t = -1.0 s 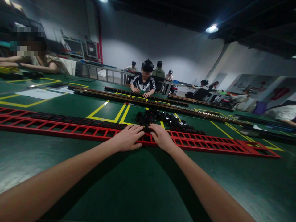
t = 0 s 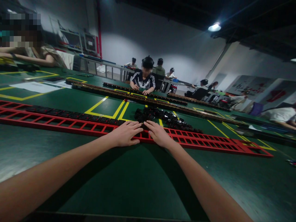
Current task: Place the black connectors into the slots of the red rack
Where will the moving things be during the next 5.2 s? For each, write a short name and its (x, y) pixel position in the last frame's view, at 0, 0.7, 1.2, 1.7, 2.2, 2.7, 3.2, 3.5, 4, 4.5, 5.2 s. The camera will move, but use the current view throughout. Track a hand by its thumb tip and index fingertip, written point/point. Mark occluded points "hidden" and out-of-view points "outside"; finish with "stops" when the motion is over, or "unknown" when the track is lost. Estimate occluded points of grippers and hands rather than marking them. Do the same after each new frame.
right hand: (149, 131)/(143, 123) (149, 131)/(143, 123) (149, 131)/(142, 124) (149, 130)/(145, 124) (149, 130)/(145, 126) (149, 130)/(146, 125) (150, 129)/(148, 124) (153, 126)/(153, 121) (150, 128)/(148, 121) stops

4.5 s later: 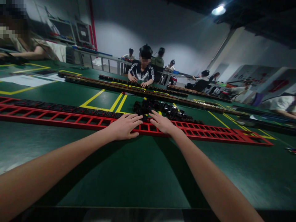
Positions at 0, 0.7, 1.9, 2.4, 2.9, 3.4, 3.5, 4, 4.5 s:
right hand: (150, 121)/(148, 115) (150, 121)/(148, 115) (150, 119)/(149, 113) (150, 119)/(150, 114) (152, 118)/(151, 115) (152, 118)/(152, 116) (153, 118)/(153, 115) (157, 116)/(158, 115) (157, 115)/(157, 113)

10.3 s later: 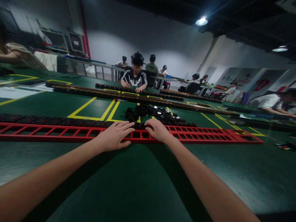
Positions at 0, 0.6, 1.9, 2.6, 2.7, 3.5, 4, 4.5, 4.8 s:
black connector: hidden hidden hidden hidden hidden (148, 116) (161, 119) (159, 123) (158, 122)
right hand: (146, 128)/(144, 127) (146, 128)/(144, 127) (145, 125)/(143, 123) (145, 126)/(143, 123) (146, 123)/(144, 121) (147, 119)/(148, 118) (160, 124)/(161, 116) (158, 127)/(156, 119) (159, 127)/(157, 117)

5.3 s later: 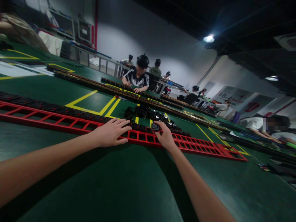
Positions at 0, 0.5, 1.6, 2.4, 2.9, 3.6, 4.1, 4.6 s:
right hand: (157, 131)/(153, 122) (157, 132)/(152, 123) (155, 131)/(151, 126) (154, 132)/(155, 125) (153, 133)/(152, 123) (152, 133)/(151, 124) (152, 132)/(149, 128) (152, 132)/(149, 127)

